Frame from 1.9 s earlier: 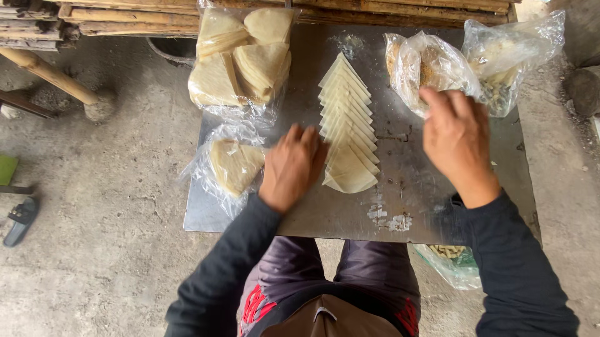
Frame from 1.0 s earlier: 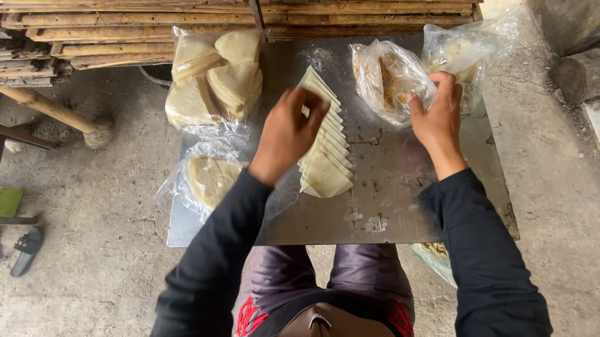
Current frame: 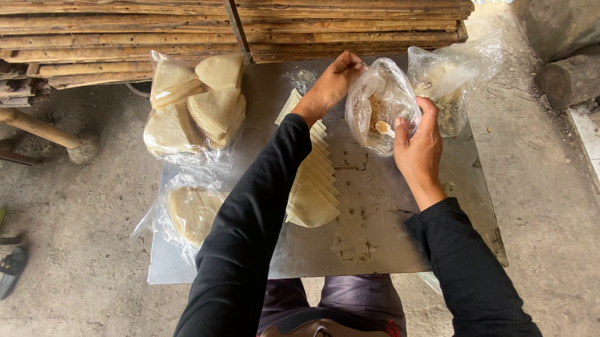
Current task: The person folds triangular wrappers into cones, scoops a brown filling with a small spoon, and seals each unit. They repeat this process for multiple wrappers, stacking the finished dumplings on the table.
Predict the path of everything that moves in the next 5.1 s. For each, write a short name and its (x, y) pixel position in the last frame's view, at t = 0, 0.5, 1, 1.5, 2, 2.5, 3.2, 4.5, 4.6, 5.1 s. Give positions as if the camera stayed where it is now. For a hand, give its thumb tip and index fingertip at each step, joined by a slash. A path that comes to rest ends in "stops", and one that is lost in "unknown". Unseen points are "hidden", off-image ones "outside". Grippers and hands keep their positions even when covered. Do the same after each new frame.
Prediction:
clear plastic bag of brown filling: (382, 107) (377, 120) (385, 113) (379, 106) (380, 113) stops
small white plastic spoon: (388, 131) (388, 131) (388, 131) (388, 131) (373, 140) (383, 143) (384, 130) (310, 214) (306, 215) (334, 191)
pale triangular pastry wrapper: (312, 206) (312, 206) (312, 206) (312, 206) (312, 206) (312, 206) (317, 207) (308, 213) (306, 214) (303, 216)
left hand: (375, 56)/(374, 62) (376, 82)/(376, 78) (395, 65)/(404, 59) (306, 144)/(297, 142) (297, 210)/(285, 206) (305, 206)/(293, 203) (304, 208)/(293, 198) (291, 217)/(286, 207) (290, 218)/(284, 208) (288, 223)/(281, 213)
right hand: (399, 119)/(420, 97) (395, 127)/(421, 100) (388, 140)/(398, 127) (393, 135)/(401, 130) (374, 148)/(380, 141) (391, 135)/(398, 130) (395, 118)/(396, 119) (334, 211)/(333, 206) (335, 212)/(331, 209) (356, 191)/(356, 191)

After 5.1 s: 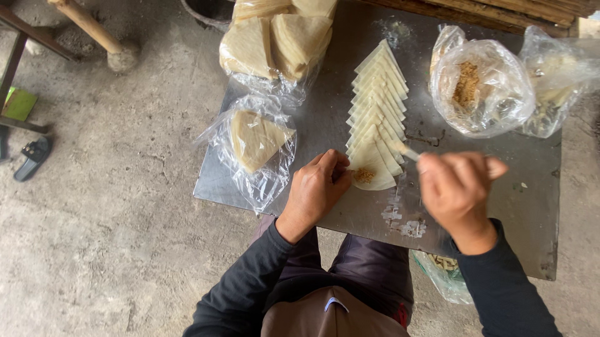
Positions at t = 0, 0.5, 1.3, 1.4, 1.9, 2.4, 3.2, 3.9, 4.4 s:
small white plastic spoon: (410, 154) (475, 105) stops
left hand: (346, 175)/(341, 163) (348, 170)/(344, 163) (356, 175)/(358, 168) (357, 176)/(359, 168) (359, 177)/(361, 171) (361, 179)/(361, 169) (364, 187)/(370, 170) (369, 173)/(369, 161) (370, 179)/(367, 168)
right hand: (424, 162)/(424, 162) (463, 130)/(475, 116) (393, 186)/(393, 170) (395, 183)/(393, 171) (386, 176)/(376, 172) (373, 187)/(376, 176) (378, 189)/(375, 173) (379, 176)/(381, 169) (378, 179)/(381, 174)

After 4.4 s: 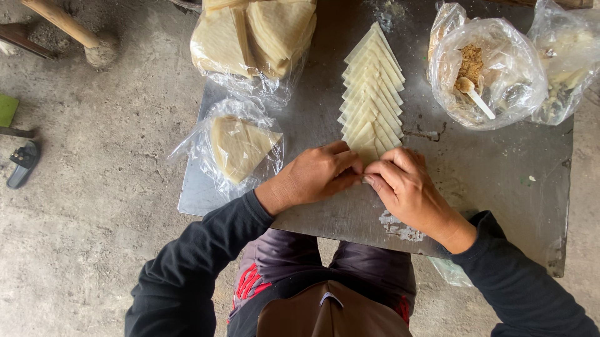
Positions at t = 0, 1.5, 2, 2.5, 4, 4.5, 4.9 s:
pale triangular pastry wrapper: (365, 172) (367, 161) (366, 154) (368, 151) (500, 276) hidden hidden
left hand: (358, 182)/(354, 170) (358, 167)/(354, 154) (357, 161)/(356, 145) (358, 162)/(359, 147) (338, 159)/(328, 153) (328, 178)/(326, 161) (335, 167)/(327, 156)
right hand: (367, 180)/(370, 175) (372, 165)/(374, 159) (376, 164)/(377, 153) (368, 174)/(375, 150) (506, 265)/(507, 267) (566, 281)/(571, 274) (437, 233)/(454, 216)

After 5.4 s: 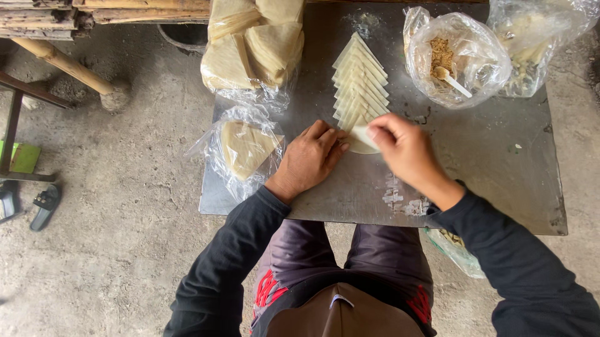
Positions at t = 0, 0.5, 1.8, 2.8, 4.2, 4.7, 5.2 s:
small white plastic spoon: (452, 81) (452, 81) (455, 78) (453, 74) (377, 147) (373, 148) (402, 126)
pale triangular pastry wrapper: (361, 137) (356, 135) (364, 155) stops
right hand: (373, 133)/(372, 130) (362, 145)/(363, 138) (465, 89)/(471, 92) (464, 77)/(466, 79) (393, 150)/(391, 148) (400, 156)/(393, 151) (422, 137)/(423, 132)

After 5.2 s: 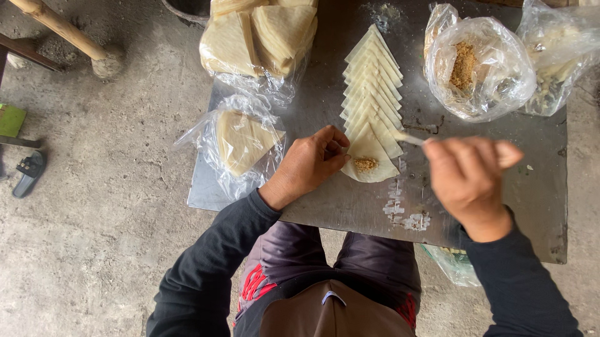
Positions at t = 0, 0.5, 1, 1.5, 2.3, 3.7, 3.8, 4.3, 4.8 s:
small white plastic spoon: (411, 139) (474, 87) (477, 91) stops
left hand: (346, 158)/(342, 144) (346, 156)/(348, 145) (354, 162)/(353, 152) (357, 165)/(359, 153) (360, 174)/(363, 160) (354, 171)/(353, 160) stops
right hand: (428, 151)/(430, 145) (488, 104)/(490, 91) (395, 173)/(388, 162) (385, 163)/(376, 157) (375, 179)/(370, 168) (370, 176)/(372, 166) (367, 186)/(371, 172) (365, 183)/(369, 170) (366, 181)/(367, 165)

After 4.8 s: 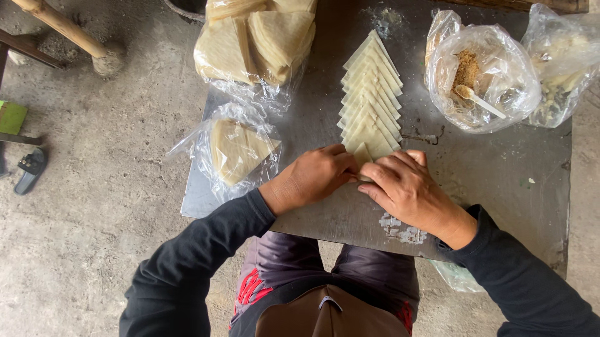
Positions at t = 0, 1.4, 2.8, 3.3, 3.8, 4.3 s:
pale triangular pastry wrapper: (361, 168) (365, 163) outside hidden hidden hidden
left hand: (355, 180)/(352, 170) (354, 169)/(354, 157) (345, 159)/(333, 151) (341, 161)/(336, 147) (343, 156)/(338, 143) (342, 147)/(337, 139)
right hand: (363, 190)/(364, 174) (372, 167)/(370, 153) outside (525, 243)/(530, 248) outside (360, 164)/(360, 154)

